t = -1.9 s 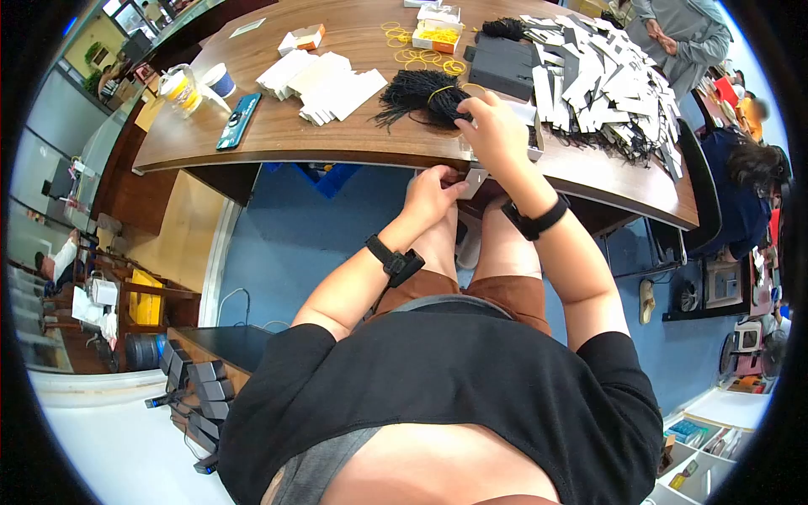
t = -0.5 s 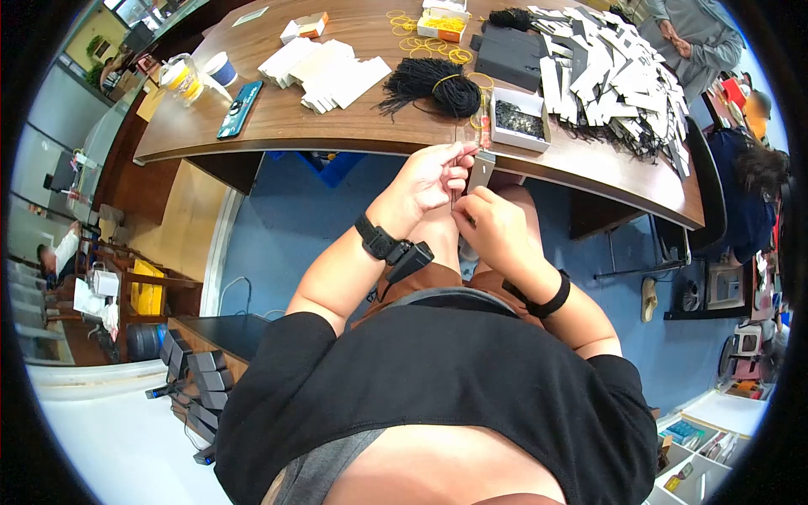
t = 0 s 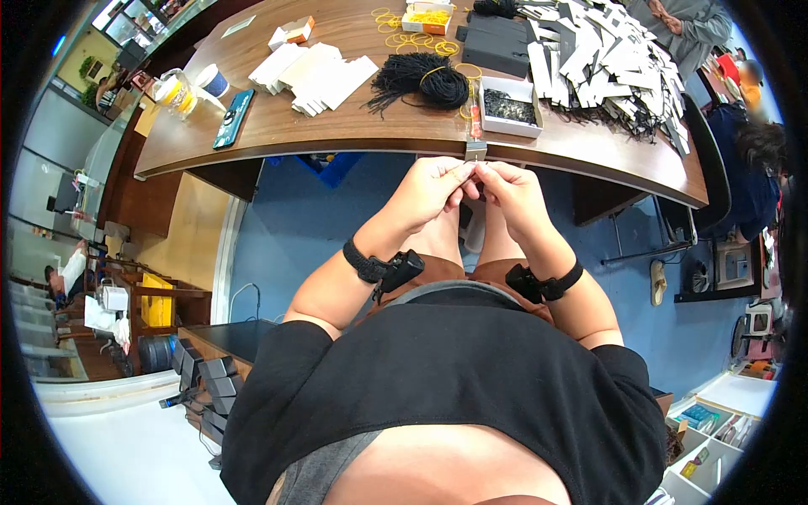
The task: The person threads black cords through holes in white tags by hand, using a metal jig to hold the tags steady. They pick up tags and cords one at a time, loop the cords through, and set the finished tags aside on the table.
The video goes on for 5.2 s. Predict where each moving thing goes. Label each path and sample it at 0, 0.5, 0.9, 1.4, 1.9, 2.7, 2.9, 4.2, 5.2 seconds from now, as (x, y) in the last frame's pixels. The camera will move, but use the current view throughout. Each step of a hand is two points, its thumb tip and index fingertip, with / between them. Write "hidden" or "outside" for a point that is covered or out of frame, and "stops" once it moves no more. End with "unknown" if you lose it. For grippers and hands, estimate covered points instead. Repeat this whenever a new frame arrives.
thin black cord: (472, 175) (469, 172) (484, 170) (476, 171) (482, 177) (475, 149) (469, 153) (468, 165) (476, 161)
left hand: (472, 169)/(480, 181) (476, 174)/(484, 184) (475, 191)/(484, 202) (462, 182)/(478, 161) (476, 188)/(487, 190) (468, 161)/(474, 162) (463, 157)/(468, 156) (466, 172)/(472, 172) (453, 165)/(452, 179)
right hand: (481, 169)/(469, 171) (495, 162)/(461, 169) (499, 150)/(476, 147) (483, 174)/(473, 164) (485, 181)/(467, 180) (523, 94)/(521, 94) (529, 97)/(528, 91) (474, 180)/(474, 144) (502, 176)/(500, 165)

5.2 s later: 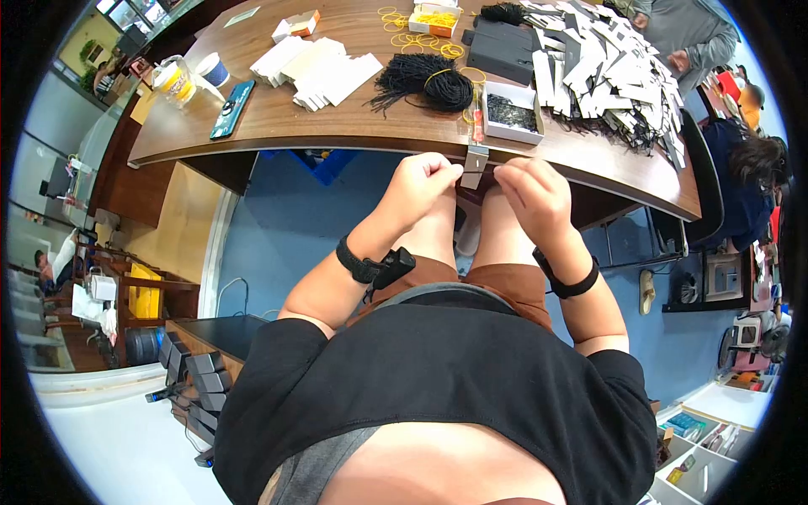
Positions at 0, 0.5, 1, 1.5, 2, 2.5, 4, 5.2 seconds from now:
thin black cord: (480, 165) (475, 188) (475, 188) (471, 184) (477, 186) (475, 181) (471, 193) (475, 172)
left hand: (457, 168)/(454, 181) (478, 198)/(477, 192) (472, 195)/(473, 190) (476, 188)/(476, 183) (471, 182)/(471, 184) (471, 182)/(476, 182) (468, 192)/(467, 197) (472, 180)/(472, 179)
right hand: (505, 182)/(505, 170) (486, 186)/(488, 178) (488, 188)/(487, 198) (486, 183)/(487, 198) (480, 186)/(484, 184) (488, 186)/(489, 181) (478, 195)/(480, 195) (483, 172)/(484, 159)

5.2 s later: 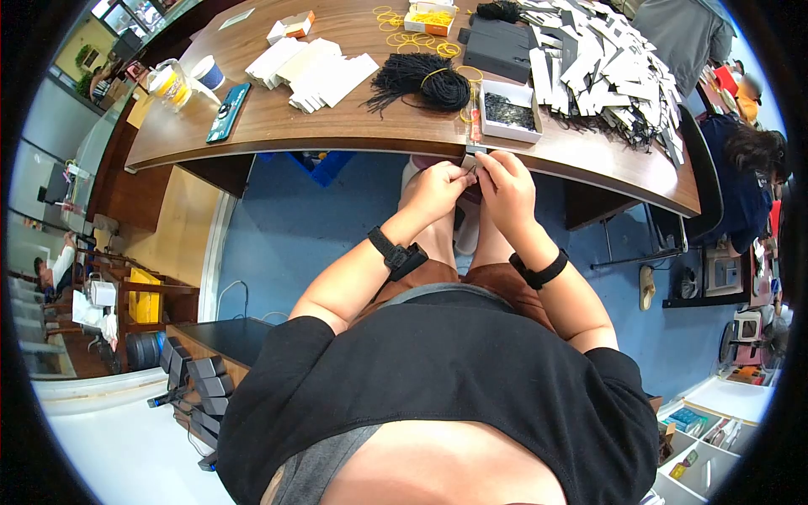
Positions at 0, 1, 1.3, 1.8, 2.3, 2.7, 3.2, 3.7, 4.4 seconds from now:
white and gray paper tag: (470, 164) (463, 188) (471, 182) (465, 200) (458, 218) (478, 207) (584, 83) stops
white and gray paper tag: hidden hidden hidden hidden hidden hidden (310, 84) (458, 168) (473, 192)
thin black cord: (473, 172) (468, 179) (452, 184) (457, 186) (502, 177) (496, 199) hidden hidden hidden
left hand: (470, 180)/(471, 178) (455, 196)/(455, 207) (430, 188)/(429, 194) (449, 183)/(465, 182) (469, 214)/(475, 216) (469, 208)/(472, 197) (340, 97)/(332, 93) (460, 203)/(460, 189) (466, 196)/(465, 198)
right hand: (481, 172)/(482, 159) (485, 169)/(483, 171) (499, 168)/(498, 165) (460, 192)/(459, 179) (515, 156)/(512, 152) (497, 203)/(502, 196) (559, 125)/(572, 103) (471, 182)/(467, 184) (479, 195)/(482, 195)

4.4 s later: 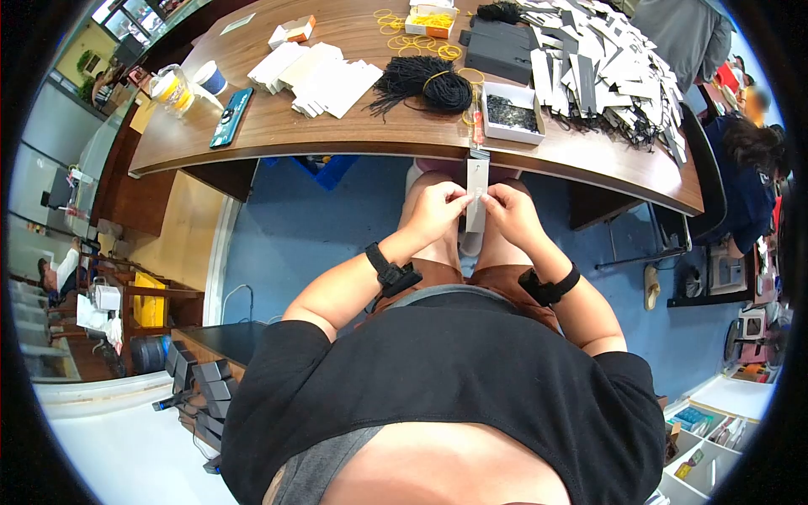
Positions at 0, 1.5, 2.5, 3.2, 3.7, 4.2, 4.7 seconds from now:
white and gray paper tag: (476, 194) (477, 165) stops
thin black cord: hidden (451, 108) (481, 193) (483, 194) (485, 181) (501, 183) (486, 174)
bundle of black cords: (425, 83) (419, 82) (428, 99) stops
left hand: (469, 199)/(469, 201) (444, 162)/(452, 176) (479, 200)/(489, 208) (462, 178)/(475, 189) (479, 199)/(482, 218) (457, 214)/(468, 228) (477, 186)/(492, 175)
right hand: (483, 197)/(485, 198) (453, 107)/(462, 108) (490, 171)/(475, 181) (506, 179)/(492, 184) (498, 165)/(469, 164) (516, 161)/(505, 158) (480, 186)/(473, 171)

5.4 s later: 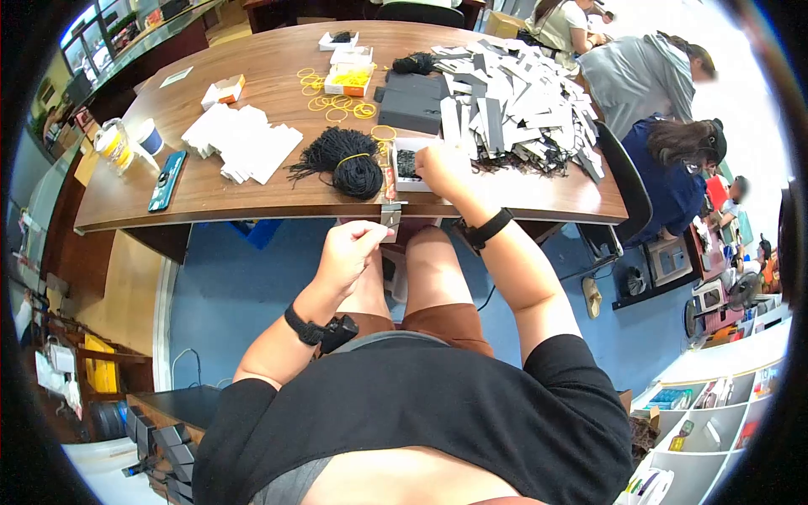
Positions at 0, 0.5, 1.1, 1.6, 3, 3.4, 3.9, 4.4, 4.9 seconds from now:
thin black cord: (391, 221) (382, 211) (389, 222) (390, 226) (380, 247) (384, 255) (388, 249) (385, 247) (380, 246)
left hand: (385, 230)/(390, 234) (374, 221)/(377, 218) (381, 235)/(386, 229) (382, 239)/(389, 238) (385, 253)/(386, 246) (390, 261)/(388, 257) (383, 256)/(387, 250) (385, 253)/(387, 250) (381, 248)/(379, 245)
right hand: (428, 163)/(426, 164) (414, 183)/(416, 157) (407, 221)/(392, 196) (388, 235)/(387, 214) (393, 251)/(393, 241) (393, 257)/(395, 252) (397, 245)/(398, 260) (393, 244)/(400, 263) (388, 251)/(390, 246)

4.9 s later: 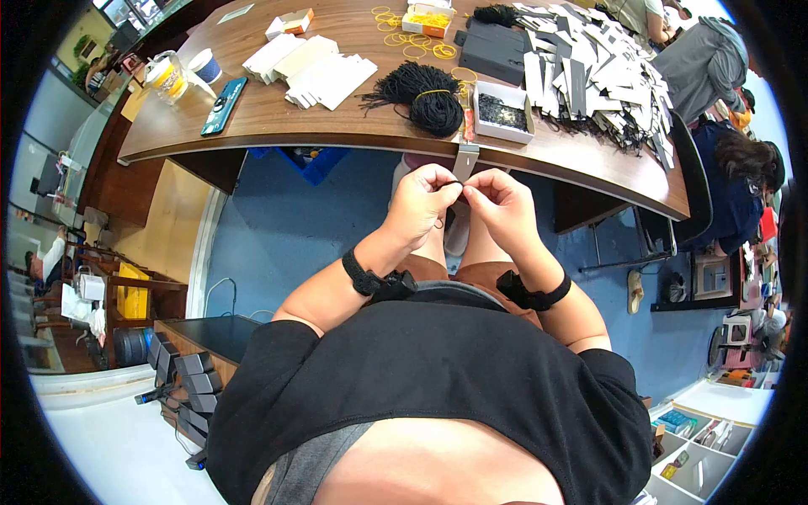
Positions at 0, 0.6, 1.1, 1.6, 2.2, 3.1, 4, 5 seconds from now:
thin black cord: (457, 184) (461, 174) (460, 174) (461, 180) (473, 181) (467, 185) (472, 206) (464, 167)
right hand: (464, 190)/(467, 186) (473, 181)/(471, 171) (466, 185)/(470, 176) (474, 186)/(476, 182) (505, 174)/(494, 179) (490, 191)/(486, 177) (468, 192)/(469, 192) (475, 167)/(475, 155)

